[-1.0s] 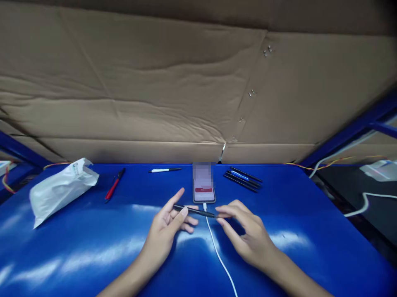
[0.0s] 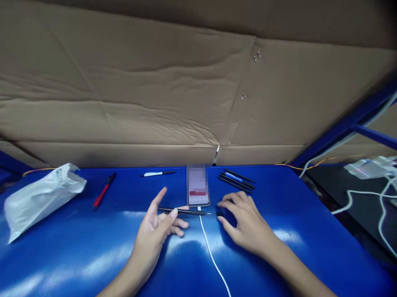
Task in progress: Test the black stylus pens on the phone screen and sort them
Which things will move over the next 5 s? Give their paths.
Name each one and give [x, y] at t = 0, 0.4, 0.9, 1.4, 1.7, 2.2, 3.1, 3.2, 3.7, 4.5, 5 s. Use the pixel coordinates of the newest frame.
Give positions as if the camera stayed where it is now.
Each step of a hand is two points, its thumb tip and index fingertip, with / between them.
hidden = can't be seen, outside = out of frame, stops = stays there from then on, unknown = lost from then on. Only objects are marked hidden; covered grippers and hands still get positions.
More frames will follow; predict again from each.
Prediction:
black stylus pen: [184, 211] [187, 213] [191, 217] [193, 218] [194, 221] [193, 222] [190, 225] [190, 229] [197, 243] [230, 192] [231, 188]
left hand: [180, 210]/[164, 190] [181, 211]/[166, 192] [185, 217]/[184, 203] [187, 221]/[187, 219] [187, 222]/[187, 220] [185, 223]/[186, 213] [176, 216]/[176, 195] [178, 220]/[181, 200] [197, 238]/[203, 213] [199, 245]/[208, 226] [202, 254]/[210, 253]
right hand: [222, 216]/[217, 209] [218, 217]/[214, 217] [218, 220]/[215, 220] [220, 215]/[216, 227] [221, 217]/[221, 236] [216, 220]/[221, 240] [210, 228]/[213, 247] [207, 236]/[211, 248] [209, 254]/[205, 250] [238, 195]/[235, 195] [238, 192]/[236, 193]

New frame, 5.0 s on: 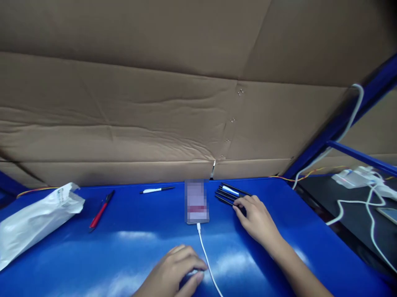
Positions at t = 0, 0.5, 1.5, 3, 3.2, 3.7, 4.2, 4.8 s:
black stylus pen: [229, 203] [227, 201] [229, 204] [147, 202] stops
black stylus pen: [230, 200] [230, 200] [230, 200] [231, 201] [231, 201] [207, 232] [204, 246] [204, 246]
left hand: [202, 274]/[211, 273] [204, 282]/[208, 277] [153, 201]/[156, 193] [139, 207]/[145, 201] [143, 201]/[148, 198] [195, 254]/[201, 226] [192, 248]/[199, 242] [192, 253]/[198, 254]
right hand: [236, 206]/[233, 208] [235, 204]/[234, 205] [223, 217]/[220, 221] [239, 204]/[239, 202] [240, 203]/[239, 202] [220, 228]/[216, 233] [214, 239]/[219, 255] [214, 241]/[215, 254]

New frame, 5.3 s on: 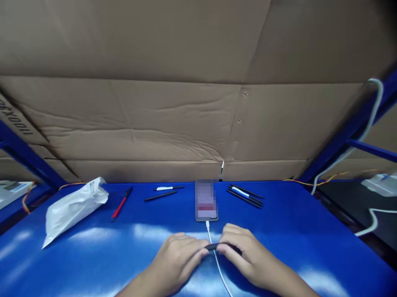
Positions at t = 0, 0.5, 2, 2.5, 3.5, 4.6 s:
black stylus pen: [212, 247] [211, 249] [198, 249] [190, 242] [197, 236] [204, 235]
thin pen refill: hidden hidden [215, 232] [198, 240] stops
left hand: [205, 252]/[213, 247] [208, 254]/[213, 249] [199, 237]/[203, 235] [190, 232]/[193, 228] [193, 231]/[196, 229] [195, 232]/[196, 229]
right hand: [218, 246]/[218, 256] [217, 251]/[214, 258] [226, 228]/[221, 230] [222, 233]/[216, 227] [224, 238]/[217, 232] [222, 246]/[222, 247]

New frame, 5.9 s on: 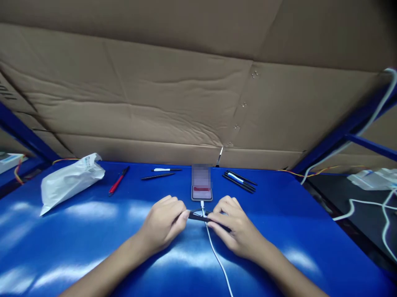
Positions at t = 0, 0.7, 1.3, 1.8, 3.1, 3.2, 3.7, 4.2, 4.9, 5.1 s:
black stylus pen: [198, 217] [221, 203] [206, 205] [201, 217] [203, 235] stops
left hand: [187, 211]/[180, 224] [188, 206]/[189, 208] [187, 202]/[195, 196] [195, 226]/[202, 220] [201, 214]/[202, 217] [201, 213]/[202, 217] [202, 210]/[202, 218] [204, 216]/[203, 219] [192, 217]/[195, 220] [192, 217]/[195, 220]
right hand: [211, 222]/[207, 224] [216, 210]/[215, 212] [220, 212]/[211, 204] [220, 217]/[213, 210] [210, 217]/[211, 217] [210, 217]/[211, 217] [210, 217]/[213, 218] [210, 218]/[210, 219] [222, 218]/[212, 209] [220, 214]/[213, 210]

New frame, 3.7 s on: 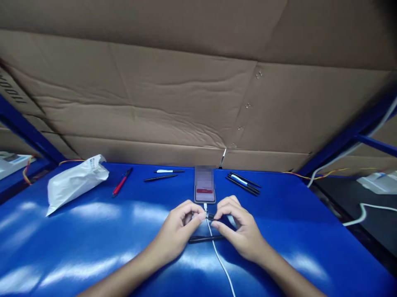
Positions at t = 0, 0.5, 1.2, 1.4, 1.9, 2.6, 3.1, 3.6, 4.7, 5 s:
black stylus pen: [206, 239] [206, 239] [206, 239] [206, 239] [206, 239] [206, 239] [206, 239] [206, 239] [200, 211] [201, 209]
left hand: [205, 214]/[205, 221] [207, 219]/[206, 223] [195, 220]/[198, 224] [195, 220]/[198, 223] [192, 212]/[192, 216] [194, 213]/[194, 219] [191, 210]/[191, 213] [196, 221]/[197, 220] [194, 217]/[199, 212] [191, 211]/[195, 207]
right hand: [214, 221]/[217, 222] [214, 222]/[214, 223] [226, 221]/[216, 212] [224, 217]/[216, 214] [220, 212]/[218, 214] [220, 212]/[218, 215] [218, 215]/[214, 211] [219, 212]/[216, 213] [225, 205]/[221, 204] [226, 207]/[221, 205]

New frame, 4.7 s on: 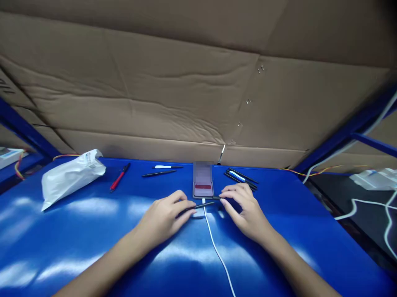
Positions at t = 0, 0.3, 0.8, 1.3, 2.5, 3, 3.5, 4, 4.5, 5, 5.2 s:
black stylus pen: [198, 206] [200, 204] [199, 208] [194, 199] [199, 208] [197, 205] [197, 204] [189, 201] [190, 204] [195, 206] [192, 200]
thin pen refill: hidden hidden hidden hidden [211, 199] [210, 201] [210, 203] [208, 199] [211, 198] [211, 209] [217, 200]
left hand: [193, 212]/[197, 207] [190, 206]/[193, 202] [192, 210]/[196, 206] [187, 201]/[190, 197] [192, 211]/[197, 206] [191, 208]/[195, 204] [191, 206]/[193, 203] [187, 206]/[187, 202] [189, 206]/[188, 207] [196, 210]/[194, 210] [193, 204]/[190, 206]
right hand: [224, 201]/[219, 199] [224, 202]/[219, 200] [218, 210]/[212, 208] [203, 224]/[191, 218] [219, 199]/[217, 196] [218, 199]/[218, 198] [214, 203]/[214, 203] [218, 201]/[215, 200] [217, 203]/[213, 199] [217, 208]/[215, 214] [229, 197]/[228, 204]

